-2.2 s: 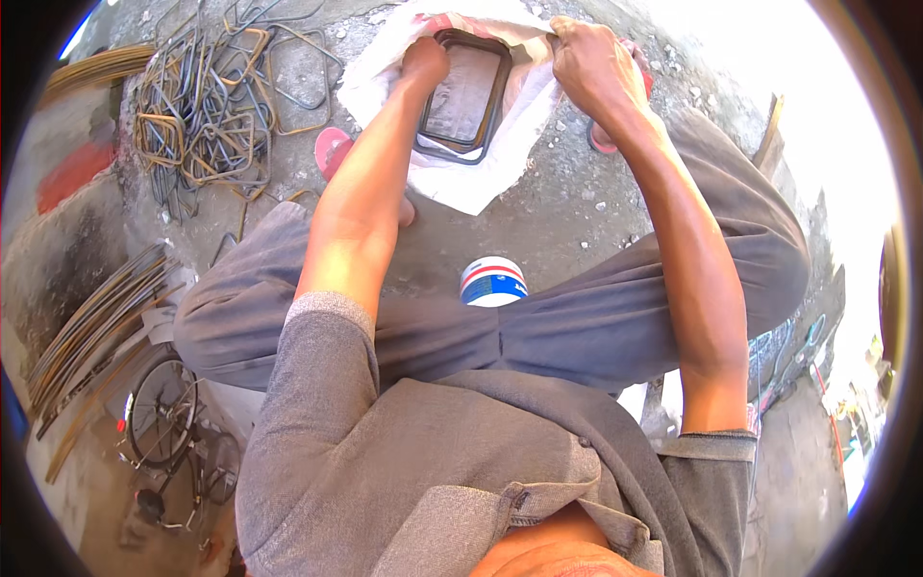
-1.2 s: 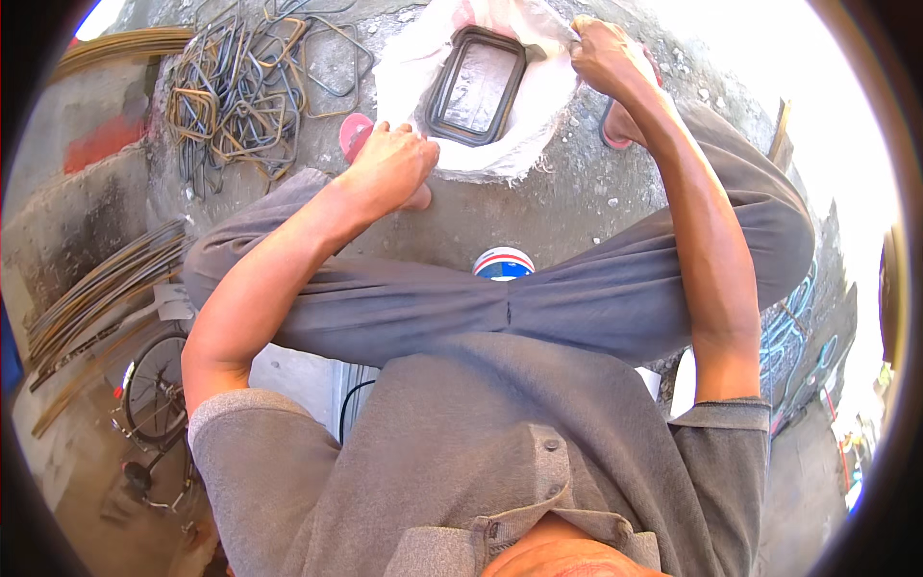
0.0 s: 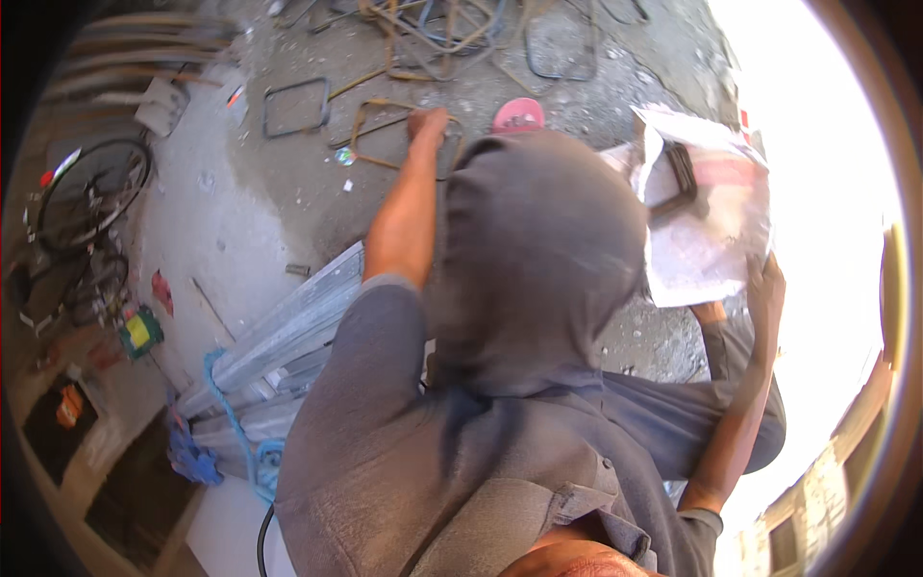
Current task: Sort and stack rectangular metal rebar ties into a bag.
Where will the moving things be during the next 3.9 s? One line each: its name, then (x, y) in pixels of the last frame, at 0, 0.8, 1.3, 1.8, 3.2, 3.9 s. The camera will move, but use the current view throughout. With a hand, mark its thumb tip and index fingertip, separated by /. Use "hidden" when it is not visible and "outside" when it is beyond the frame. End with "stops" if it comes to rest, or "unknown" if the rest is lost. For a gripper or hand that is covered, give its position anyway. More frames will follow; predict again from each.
white woven sack: (702, 209) (730, 282) (730, 282) (684, 222) (669, 218) (666, 218)
small bunch of rusty rebar ties: (407, 137) (747, 52) (766, 234) (733, 188) (637, 184) (630, 173)
left hand: (423, 110)/(415, 117) (874, 207)/(849, 140) (812, 267)/(790, 247) (755, 252)/(747, 237) (634, 229)/(625, 228) (627, 220)/(619, 221)
right hand: (751, 247)/(755, 246) (833, 293)/(871, 274) (822, 311)/(821, 305) (772, 260)/(779, 252) (751, 261)/(746, 248) (746, 258)/(745, 244)

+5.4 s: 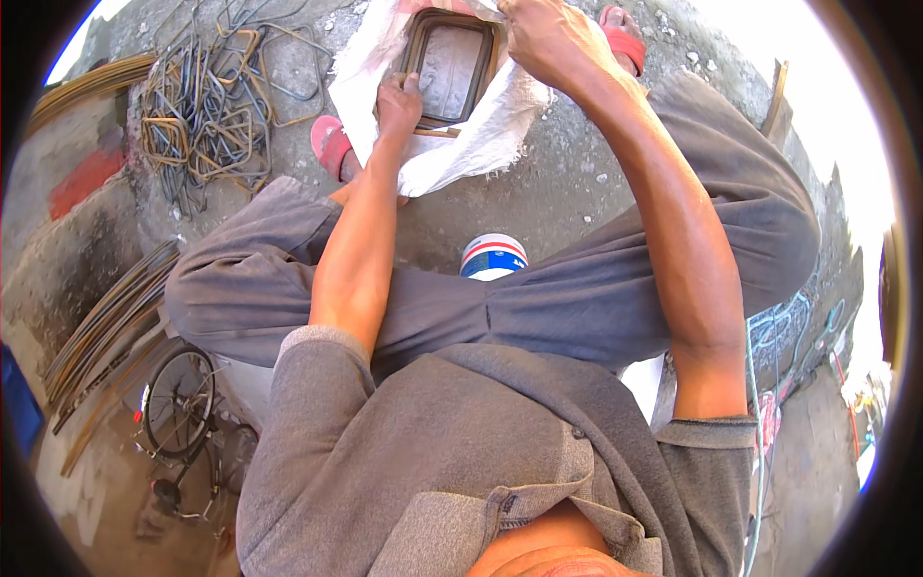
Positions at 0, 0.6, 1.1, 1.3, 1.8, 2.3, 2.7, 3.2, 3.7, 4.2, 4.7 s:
white woven sack: (440, 89) (428, 98) (426, 88) (417, 95) (428, 86) (429, 58) (423, 19) (451, 37) (450, 50) (404, 95) (404, 95)
stack of dark rebar ties: (447, 69) (450, 69) (442, 68) (433, 68) (424, 67) stops
small bunch of rusty rebar ties: (447, 72) (449, 66) (441, 65) (432, 66) (415, 66) (415, 66) (415, 66) (415, 66) (415, 66) (415, 66) hidden
grey rectangular rebar tie: hidden hidden hidden hidden hidden (231, 261) (231, 261) (236, 261) (258, 253) (165, 290) hidden
rusty rectangular rebar tie: hidden hidden hidden hidden hidden (225, 256) (268, 218) (287, 209) (306, 195) (187, 294) (47, 225)
left hand: (413, 75)/(407, 77) (410, 66)/(400, 71) (401, 93)/(389, 86) (410, 107)/(386, 94) (439, 157)/(414, 130) (172, 202)/(185, 198) (295, 236)/(277, 236) (277, 240)/(265, 240) (288, 247)/(286, 253) (161, 289)/(155, 285) unknown
right hand: (522, 29)/(521, 30) (516, 56)/(544, 49) (529, 56)/(545, 35) (522, 97)/(550, 53) (532, 74)/(534, 22) (572, 61)/(563, 15) (578, 56)/(584, 14) (601, 59)/(614, 15) (593, 62)/(590, 9) (473, 55)/outside unknown

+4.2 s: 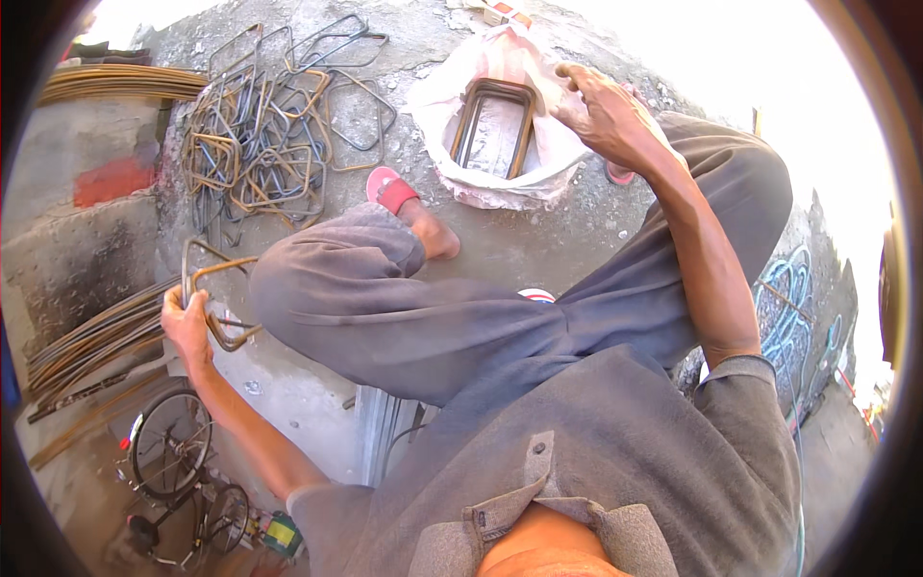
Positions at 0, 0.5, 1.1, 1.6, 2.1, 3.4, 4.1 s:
grey rectangular rebar tie: (213, 286) outside (416, 5) (370, 49) (399, 56) (503, 127) (487, 113)
rusty rectangular rebar tie: (231, 303) (441, 11) outside outside (410, 35) (502, 119) (489, 107)
left hand: (199, 293)/(193, 288) (265, 17)/outside outside (223, 54)/(261, 40) (214, 58)/(260, 42) (480, 109)/(477, 111) (437, 144)/(430, 147)
right hand: (558, 113)/(564, 72) (480, 32)/outside (530, 3)/(507, 14) (525, 16)/(529, 28) (449, 127)/(442, 108) (530, 104)/(528, 104) (508, 107)/(507, 105)

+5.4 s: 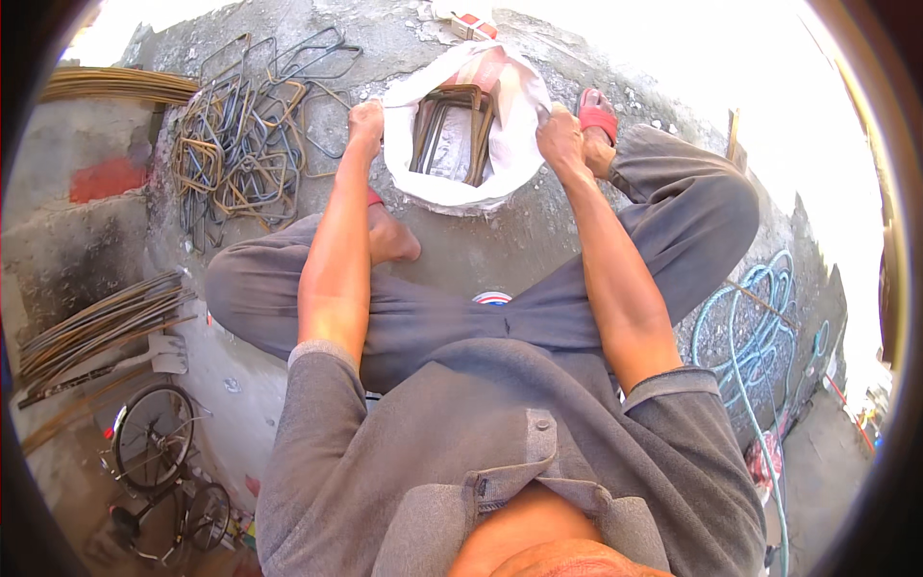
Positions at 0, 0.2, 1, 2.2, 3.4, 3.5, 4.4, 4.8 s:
white woven sack: (461, 127) (465, 122) (469, 132) (477, 140) stops
pair of brown rebar ties: hidden hidden hidden hidden (220, 203) (216, 196) (379, 57) (416, 71)
left hand: (390, 99)/(391, 107) (403, 87)/(388, 96) (431, 138)/(429, 143) (249, 127)/(231, 130) (186, 214)/(184, 214) (178, 213)/(177, 213) (199, 49)/(262, 21) (251, 67)/(304, 49)
right hand: (540, 114)/(549, 117) (512, 98)/(514, 102) (516, 75)/(523, 87) (612, 72)/(617, 58) (502, 119)/(498, 92) (494, 122)/(490, 94) (536, 22)/(481, 38) (565, 28)/(524, 36)

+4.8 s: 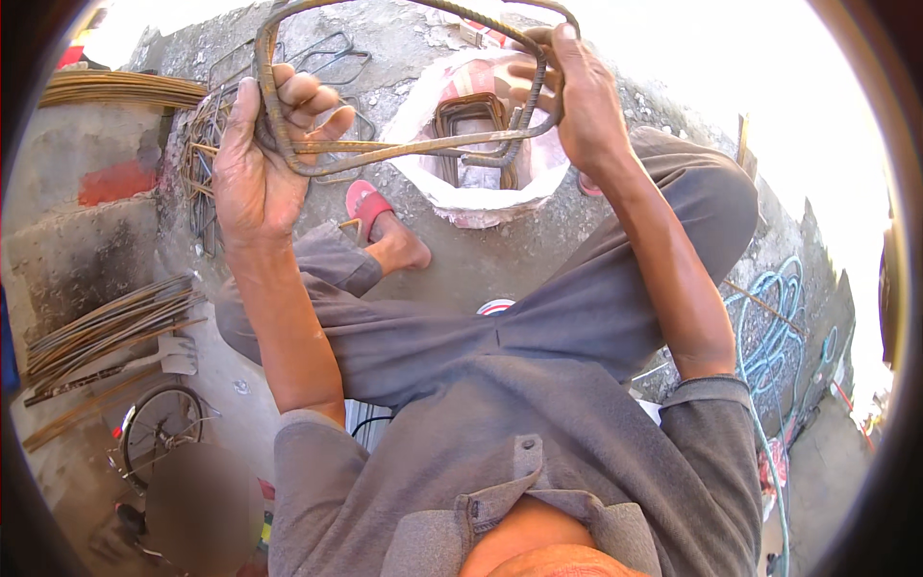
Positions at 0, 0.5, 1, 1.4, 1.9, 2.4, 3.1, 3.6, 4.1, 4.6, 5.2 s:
pair of brown rebar ties: (411, 84) (461, 100) (491, 121) (471, 97) (465, 106) (459, 111) (490, 113) (479, 148) (477, 143) (461, 146) (475, 145)
left hand: (237, 87)/(290, 66) (289, 54)/(335, 57) (468, 46)/(481, 72) (455, 28)/(476, 62) (445, 33)/(458, 75) (442, 26)/(454, 69) (485, 96)/(470, 111) (461, 142)/(464, 151) (458, 132)/(445, 134) (440, 154)/(422, 148) (448, 154)/(425, 132)
right hand: (568, 32)/(525, 40) (709, 27)/(633, 6) (504, 84)/(497, 24) (479, 75)/(468, 38) (475, 75)/(465, 36) (468, 80)/(440, 36) (485, 74)/(483, 55) (487, 61)/(499, 35) (573, 112)/(577, 114) (563, 108)/(563, 108) (567, 111)/(570, 110)

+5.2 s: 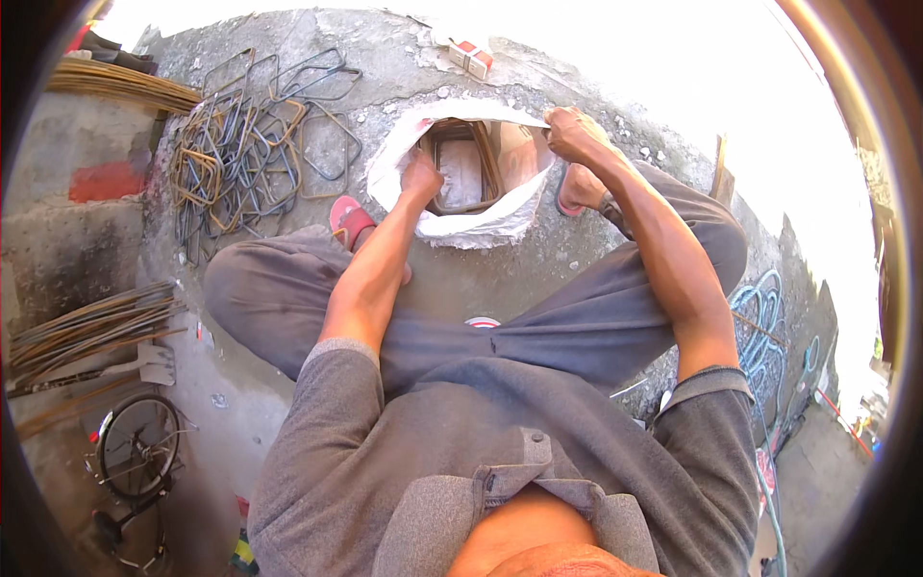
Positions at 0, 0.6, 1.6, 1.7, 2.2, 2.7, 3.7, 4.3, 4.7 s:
left hand: (435, 172)/(414, 150) (388, 177)/(374, 176) (279, 435)/(278, 431) (330, 459)/(327, 459) (380, 461)/(379, 462) (419, 486)/(412, 477) (346, 485)/(339, 479) (336, 437)/(328, 429) (309, 404)/(301, 398)
right hand: (550, 131)/(554, 131) (534, 119)/(536, 121) (527, 10)/outside (534, 15)/outside (549, 34)/(553, 30) (573, 44)/(577, 39) (536, 83)/(545, 72) stops

